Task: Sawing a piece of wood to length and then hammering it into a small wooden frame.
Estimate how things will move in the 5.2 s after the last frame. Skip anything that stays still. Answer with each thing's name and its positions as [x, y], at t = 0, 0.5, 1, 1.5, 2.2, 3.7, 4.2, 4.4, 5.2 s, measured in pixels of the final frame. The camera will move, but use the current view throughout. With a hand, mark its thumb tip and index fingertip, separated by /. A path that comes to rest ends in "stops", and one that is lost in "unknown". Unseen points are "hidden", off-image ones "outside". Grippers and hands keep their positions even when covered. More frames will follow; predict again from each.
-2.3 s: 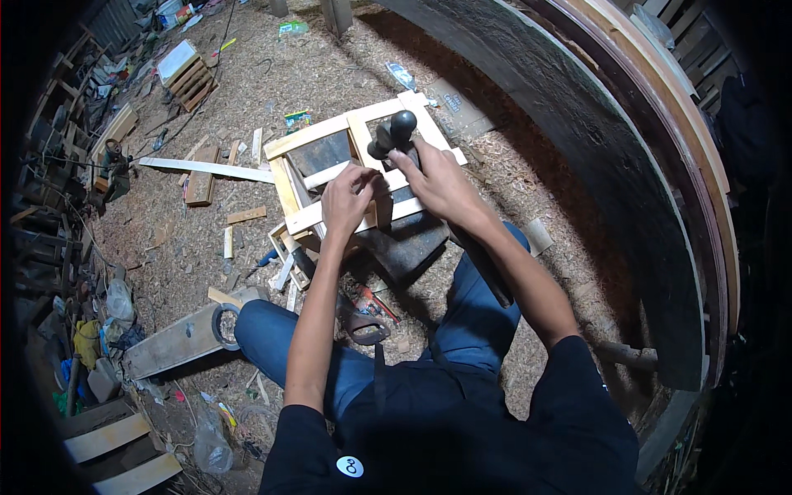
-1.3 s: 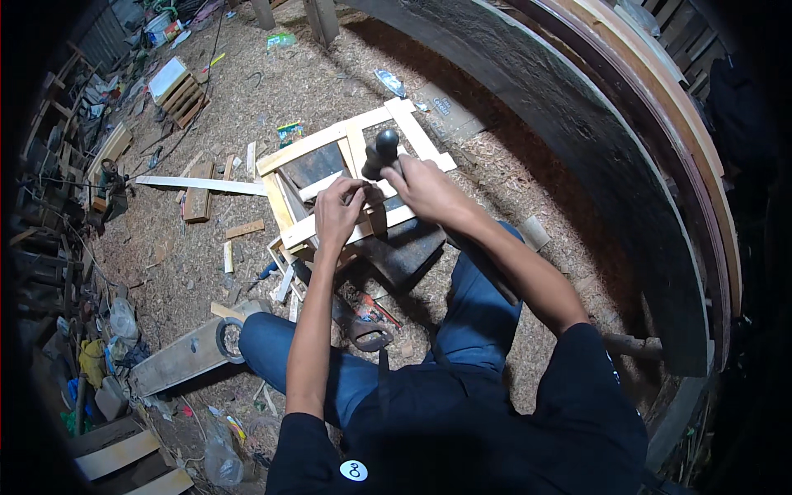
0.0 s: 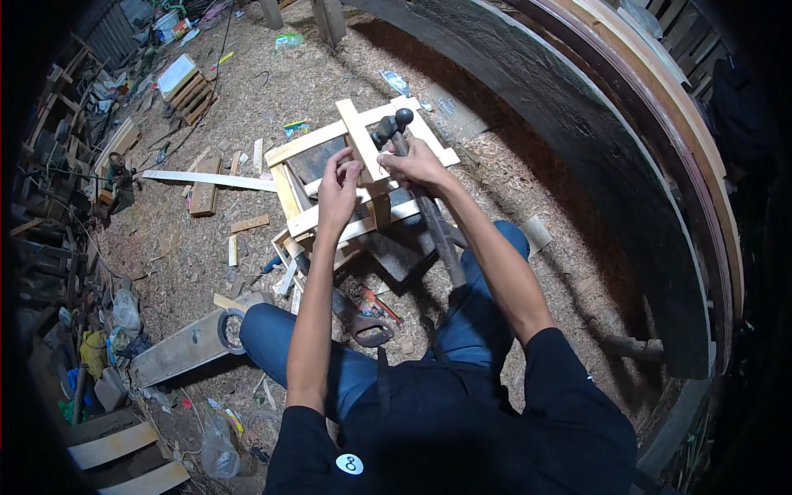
ball-peen hammer: [401, 141] [414, 210] [419, 236] [424, 239] [423, 247] [427, 242] [437, 236] [427, 246] [422, 249]
short wooden slat: [361, 139] [361, 229] [380, 246] [394, 264] [380, 274] stops
left hand: [357, 165]/[353, 154] [395, 250]/[401, 249] [399, 272]/[385, 261] [402, 269]/[395, 251] [409, 256]/[405, 253] [408, 257]/[404, 252] [405, 267]/[400, 256] stops
right hand: [378, 162]/[388, 163] [400, 237]/[405, 218] [409, 256]/[421, 241] [414, 250]/[424, 238] [423, 256]/[428, 249] [427, 251]/[436, 248] [433, 244]/[438, 243] [426, 251]/[432, 252] [420, 254]/[428, 257]

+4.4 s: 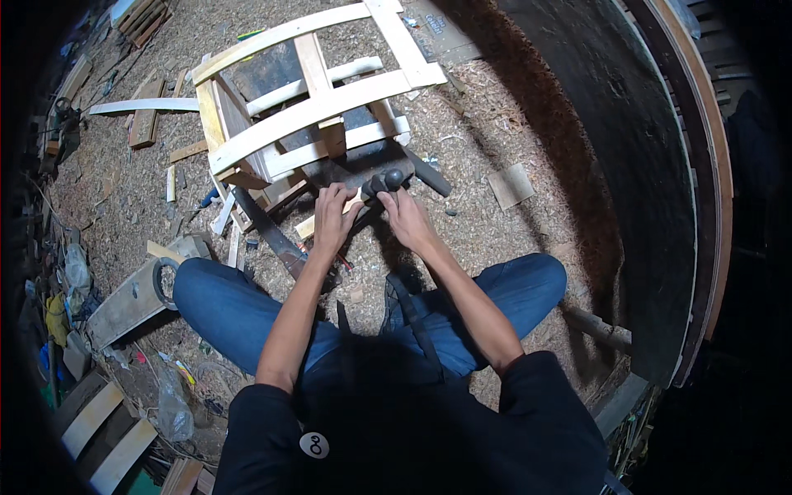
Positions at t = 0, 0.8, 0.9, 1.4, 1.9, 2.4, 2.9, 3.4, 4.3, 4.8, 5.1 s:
ball-peen hammer: [387, 184] [380, 188] [385, 182] [400, 169] [396, 173] [390, 179] [396, 186] [407, 177] [395, 174] [401, 187] [387, 177]
right hand: [386, 192]/[393, 192] [377, 195]/[387, 198] [380, 192]/[388, 190] [385, 183]/[397, 189] [376, 190]/[391, 192] [367, 194]/[383, 198] [400, 186]/[396, 204] [402, 180]/[399, 199] [382, 188]/[390, 192] [381, 198]/[390, 192] [378, 191]/[386, 190]

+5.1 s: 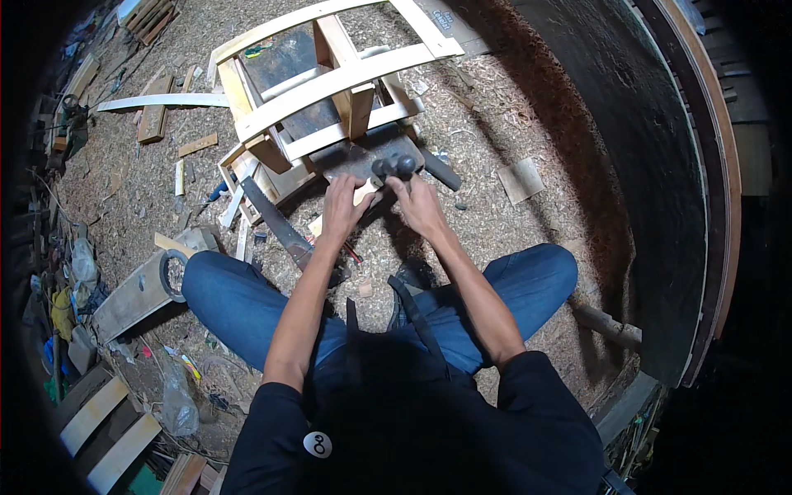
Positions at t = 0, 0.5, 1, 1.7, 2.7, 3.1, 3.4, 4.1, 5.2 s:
ball-peen hammer: [400, 168] [402, 173] [396, 174] [396, 173] [433, 134] [419, 70] [400, 69] [406, 65] [411, 60]
short wooden slat: [345, 205] [354, 198] [362, 202] [358, 197] [353, 146] [320, 51] [331, 41] [341, 46] [345, 44]
left hand: [371, 197]/[362, 185] [363, 202]/[347, 187] [370, 204]/[350, 199] [365, 201]/[344, 196] [346, 159]/[342, 128] [330, 67]/[304, 50] [337, 52]/[319, 38] [339, 58]/[326, 42] [348, 56]/[341, 42]
right hand: [390, 182]/[399, 181] [393, 182]/[400, 176] [387, 184]/[396, 175] [386, 182]/[394, 179] [410, 143]/[407, 150] [381, 79]/[383, 88] [377, 79]/[387, 89] [388, 73]/[392, 77] [398, 69]/[414, 62]

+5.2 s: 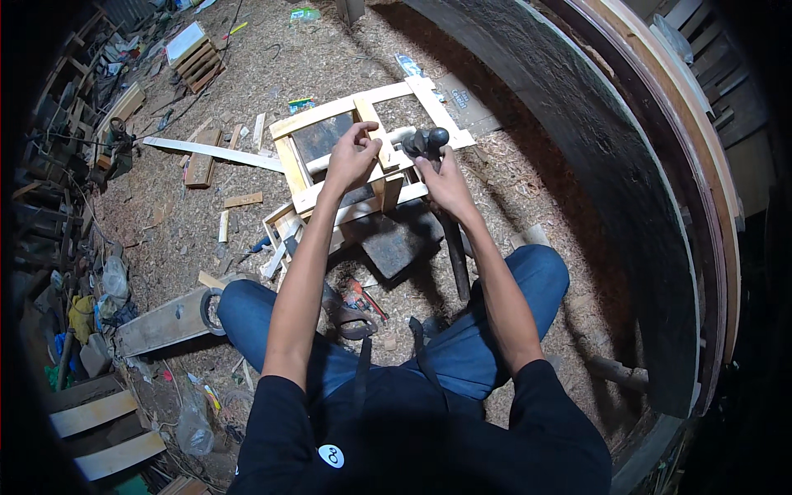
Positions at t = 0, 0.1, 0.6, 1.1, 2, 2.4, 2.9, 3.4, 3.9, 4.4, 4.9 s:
ball-peen hammer: [429, 147] [425, 148] [428, 146] [427, 145] [421, 122] [410, 134] [416, 137] [419, 125] [408, 134] [425, 110] [399, 153]
left hand: [379, 143]/[373, 129] [378, 143]/[373, 130] [380, 145]/[371, 132] [383, 145]/[374, 135] [384, 146]/[373, 137] [389, 146]/[376, 136] [387, 147]/[371, 138] [383, 141]/[359, 143] [384, 143]/[360, 141] [388, 145]/[376, 157] [386, 144]/[373, 153]
right hand: [419, 155]/[432, 147] [421, 160]/[433, 150] [421, 161]/[431, 154] [419, 158]/[431, 149] [421, 146]/[429, 140] [414, 150]/[425, 145] [414, 153]/[427, 150] [416, 144]/[429, 142] [407, 154]/[421, 150] [417, 142]/[425, 131] [404, 167]/[418, 161]

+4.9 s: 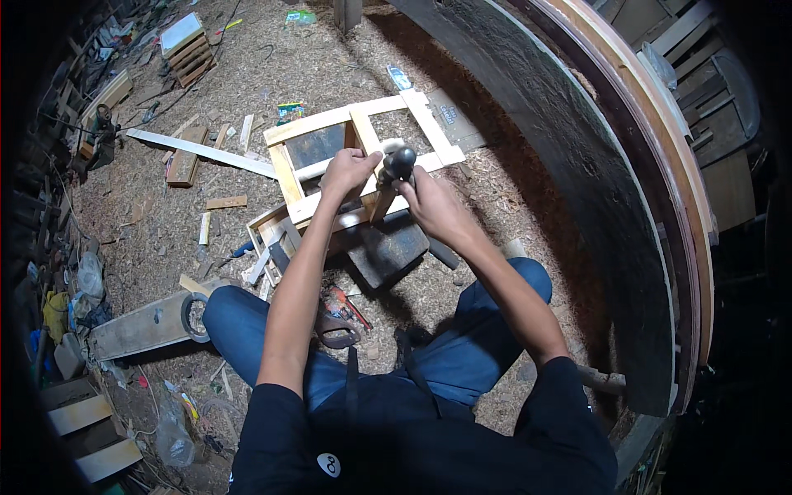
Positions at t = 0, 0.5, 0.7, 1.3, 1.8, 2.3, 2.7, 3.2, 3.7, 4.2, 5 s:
ball-peen hammer: [398, 166] [403, 160] [415, 146] [403, 162] [399, 162] [412, 152] [398, 161] [402, 164] [396, 140] [417, 146] [394, 150]
right hand: [403, 179]/[415, 175] [408, 176]/[418, 172] [414, 169]/[422, 161] [409, 176]/[419, 165] [403, 179]/[413, 171] [417, 174]/[431, 170] [404, 179]/[413, 172] [408, 184]/[420, 176] [396, 160]/[407, 156] [415, 169]/[427, 163] [401, 174]/[414, 167]

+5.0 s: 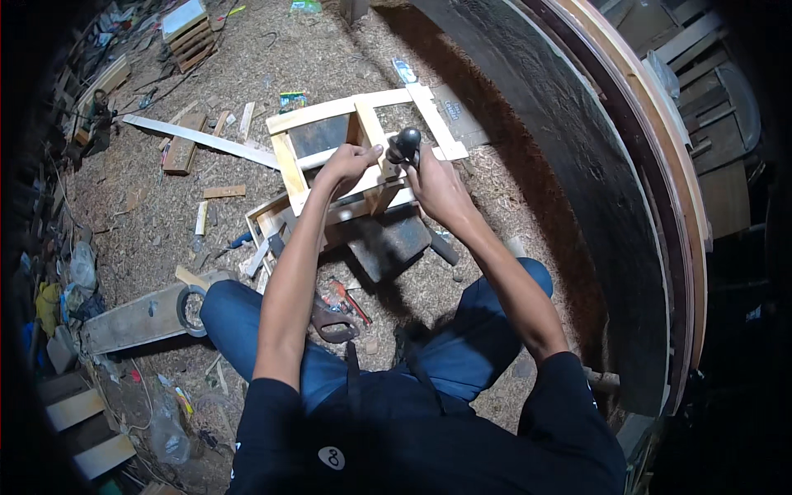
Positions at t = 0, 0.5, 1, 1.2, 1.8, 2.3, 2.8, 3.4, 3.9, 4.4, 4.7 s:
ball-peen hammer: [406, 147] [421, 153] [408, 155] [411, 155] [410, 155] [434, 176] [433, 128] [419, 94] [446, 142] [438, 143] [438, 142]
short wooden slat: [374, 134] [372, 136] [376, 136] [383, 136] [388, 138] [383, 139] [383, 139] [383, 139] [383, 139] [408, 141] [408, 141]
small wooden frame: [360, 155] [360, 155] [360, 155] [360, 155] [360, 155] [365, 166] [351, 173] [370, 163] [382, 167] stops
left hand: [382, 154]/[369, 173] [383, 151]/[370, 174] [387, 159]/[372, 178] [389, 161]/[371, 177] [378, 142]/[364, 160] [335, 128]/[335, 105] [309, 155]/[284, 152] [326, 166]/[319, 171] [346, 157]/[334, 126] [341, 149]/[334, 134] [328, 147]/[325, 131]
right hand: [412, 171]/[425, 165] [415, 173]/[422, 169] [407, 175]/[421, 157] [410, 175]/[424, 159] [405, 175]/[421, 164] [409, 183]/[422, 189] [412, 145]/[422, 149] [410, 115]/[413, 106] [418, 166]/[441, 156] stops

